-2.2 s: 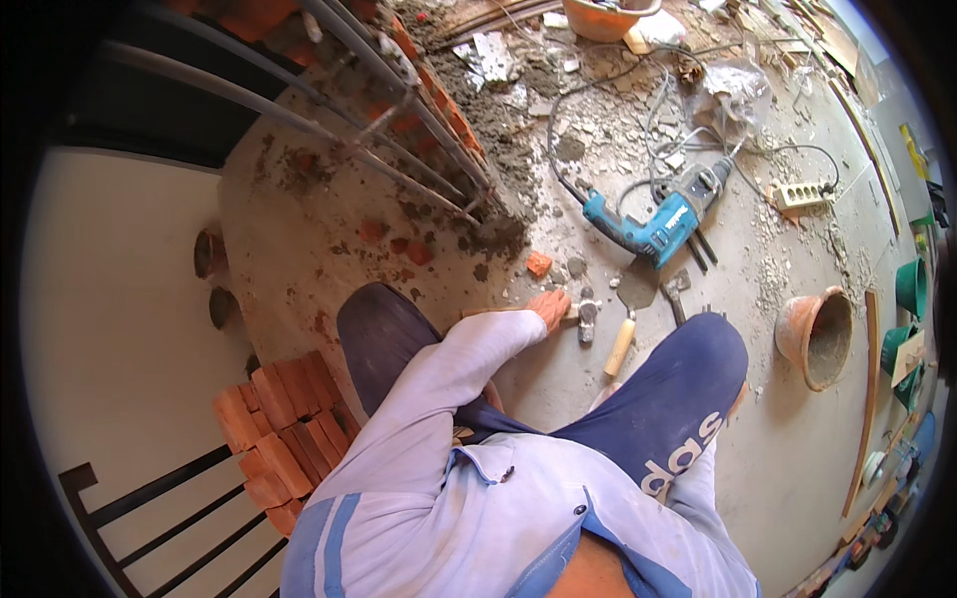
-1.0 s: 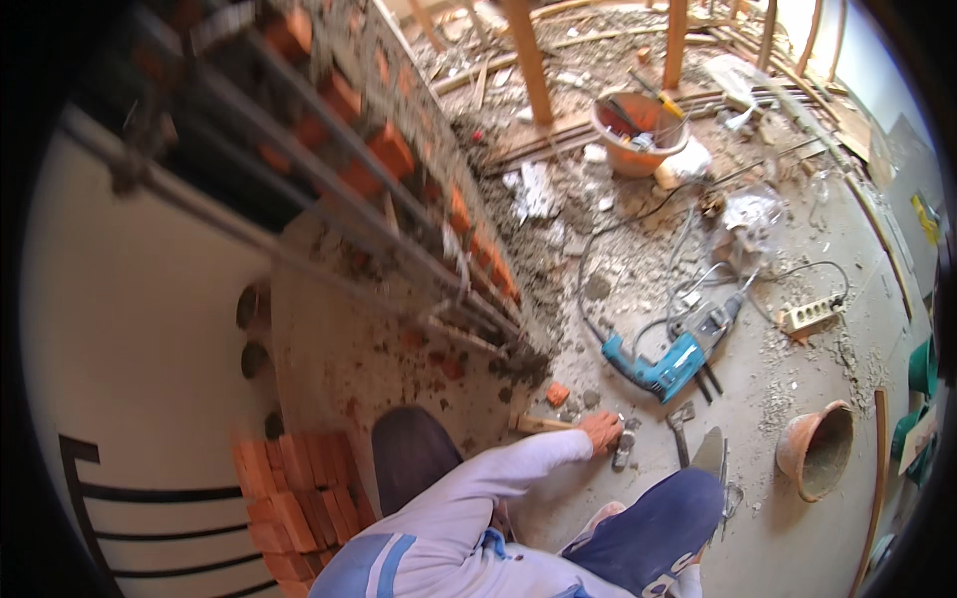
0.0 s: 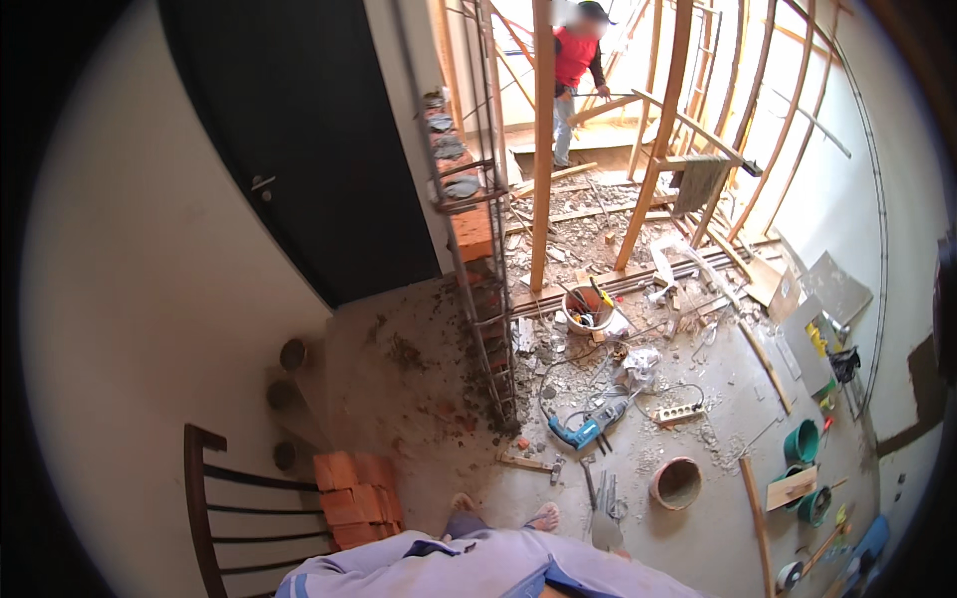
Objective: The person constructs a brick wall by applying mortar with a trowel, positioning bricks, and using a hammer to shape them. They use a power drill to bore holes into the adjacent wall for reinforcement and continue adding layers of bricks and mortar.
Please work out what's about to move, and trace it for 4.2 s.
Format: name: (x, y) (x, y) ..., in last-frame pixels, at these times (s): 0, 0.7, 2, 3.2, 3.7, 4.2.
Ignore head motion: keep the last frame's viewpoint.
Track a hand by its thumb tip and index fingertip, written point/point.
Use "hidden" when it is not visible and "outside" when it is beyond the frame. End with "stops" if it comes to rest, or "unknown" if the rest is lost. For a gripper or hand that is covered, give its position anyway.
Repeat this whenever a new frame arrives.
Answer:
trowel with wooden handle: (606, 534) (529, 475) (388, 323) (288, 357) (282, 345) (291, 367)
left hand: (467, 540)/(463, 528) (378, 508)/(379, 506) (185, 420)/(175, 422) (189, 504)/(197, 522) unknown
right hand: (593, 551)/(596, 548) (523, 503)/(531, 499) (392, 334)/(396, 332) (293, 359)/(300, 357) (292, 347)/(293, 347) (296, 363)/(298, 364)

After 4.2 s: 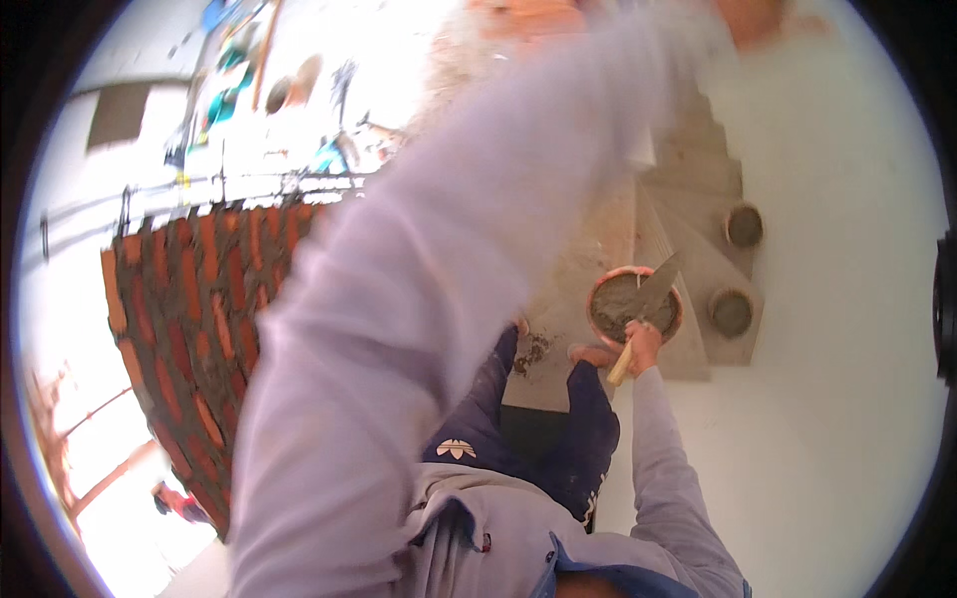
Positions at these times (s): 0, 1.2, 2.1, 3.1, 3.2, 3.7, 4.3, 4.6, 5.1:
trowel with wooden handle: (643, 314) (411, 279) (435, 278) (435, 278) (435, 278) (435, 278) hidden hidden hidden
orange bucket filled with mortar: (632, 306) (417, 275) (428, 281) (428, 281) (428, 281) (428, 281) (428, 281) hidden hidden
right hand: (635, 320)/(633, 318) (428, 292)/(437, 281) (519, 192)/(519, 196) outside (366, 16)/(369, 18) outside (243, 68)/(246, 70) (259, 84)/(262, 85) (267, 105)/(274, 105)

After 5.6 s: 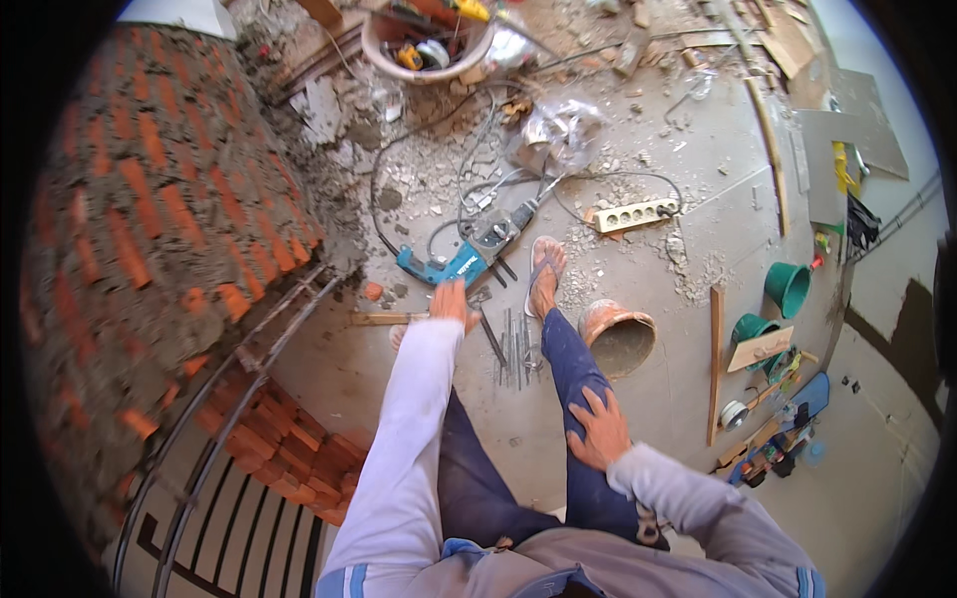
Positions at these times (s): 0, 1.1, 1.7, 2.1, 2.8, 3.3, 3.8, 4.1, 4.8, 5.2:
teal Makita power drill: (471, 259) (632, 406) hidden hidden hidden hidden hidden hidden hidden hidden
left hand: (477, 316)/(459, 279) (590, 477)/(590, 345) unknown
right hand: (573, 437)/(574, 407) (596, 476)/(602, 411) unknown

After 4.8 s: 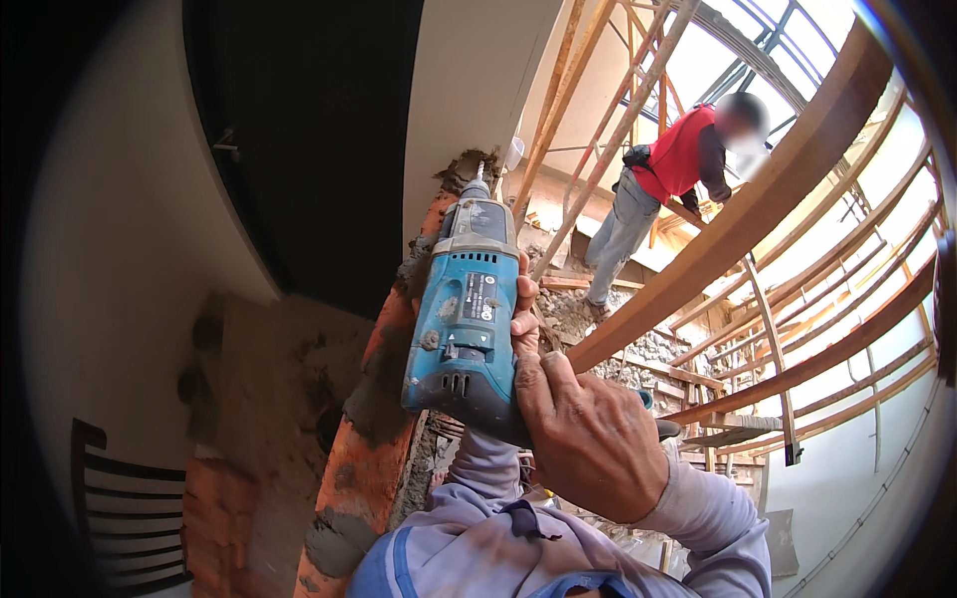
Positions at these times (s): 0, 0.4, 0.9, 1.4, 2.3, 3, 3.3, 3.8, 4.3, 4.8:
teal Makita power drill: (471, 299) (454, 293) (440, 283) (436, 282) (452, 282) (448, 266) (457, 266) (429, 267) (477, 277) (461, 291)
left hand: (418, 298)/(502, 248) (420, 289)/(501, 244) (417, 268)/(488, 231) (410, 267)/(480, 233) (407, 265)/(506, 239) (406, 245)/(490, 224) (409, 248)/(496, 227) (413, 259)/(482, 224) (417, 253)/(522, 248) (403, 266)/(510, 257)
right hand: (551, 412)/(546, 373) (528, 397)/(528, 370) (505, 394)/(516, 361) (504, 407)/(511, 383) (501, 410)/(523, 367) (564, 435)/(553, 340) (595, 487)/(580, 458) (708, 398)/(704, 382) (528, 415)/(550, 370) (513, 412)/(530, 382)

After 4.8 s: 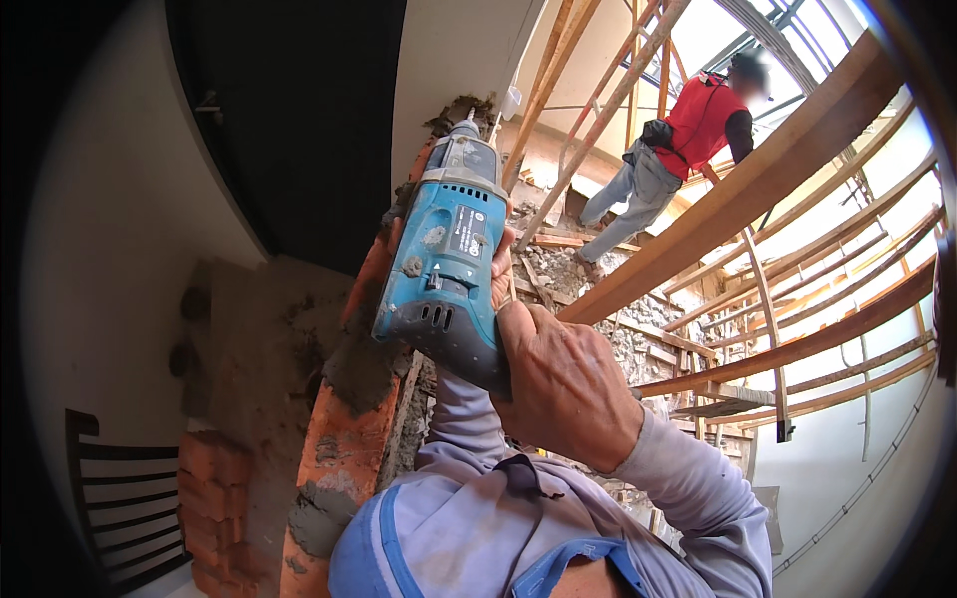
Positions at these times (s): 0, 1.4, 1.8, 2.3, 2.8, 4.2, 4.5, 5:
teal Makita power drill: (452, 242) (759, 473) (807, 482) (708, 497) (690, 301) (715, 464) (707, 458) (613, 445)
left hand: (388, 217)/(505, 207) (797, 504)/(792, 460) (841, 489)/(852, 442) (755, 488)/(734, 396) (749, 243)/(769, 258) (719, 468)/(748, 433) (705, 466)/(742, 435) (602, 403)/(614, 418)
right hand: (507, 376)/(527, 343) (662, 522)/(678, 511) (789, 525)/(783, 480) (639, 578)/(688, 512) (507, 478)/(508, 473) (649, 539)/(661, 518) (642, 530)/(655, 516) (628, 505)/(611, 489)

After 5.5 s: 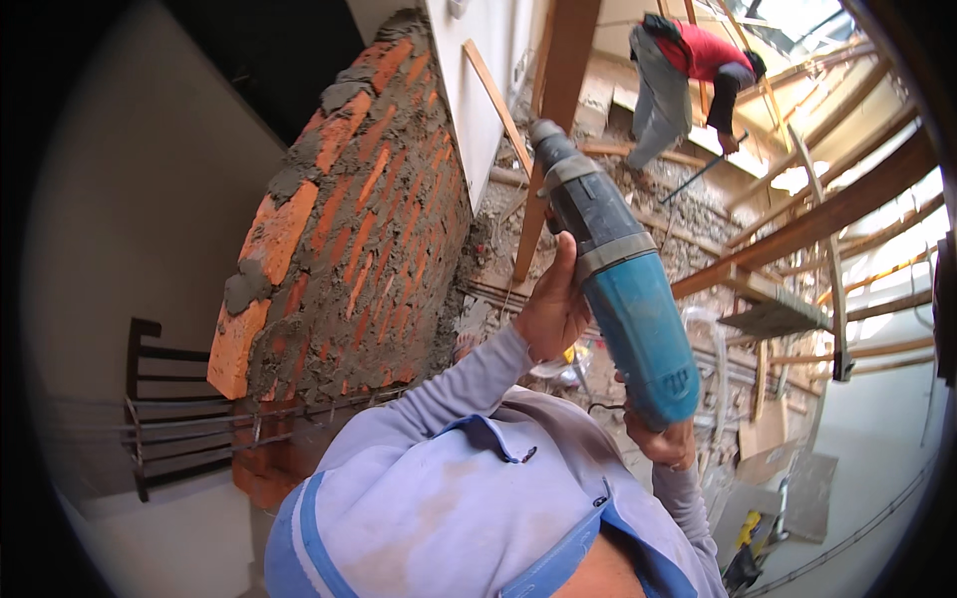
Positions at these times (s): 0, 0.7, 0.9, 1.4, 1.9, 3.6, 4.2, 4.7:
teal Makita power drill: (621, 277) (332, 108) (309, 98) (314, 88) (314, 88) (526, 463) (249, 551) (149, 543)
left hand: (564, 240)/(624, 246) (336, 91)/(388, 61) (323, 87)/(374, 57) (317, 95)/(383, 57) (315, 99)/(378, 56) (544, 557)/(459, 443) outside/(222, 545) (129, 545)/(119, 517)
right hand: (628, 422)/(631, 376) (357, 196)/(356, 144) (327, 153)/(325, 121) (331, 141)/(332, 105) (334, 143)/(335, 109) (470, 489)/(444, 438) (345, 576)/(310, 546) (209, 589)/(190, 567)

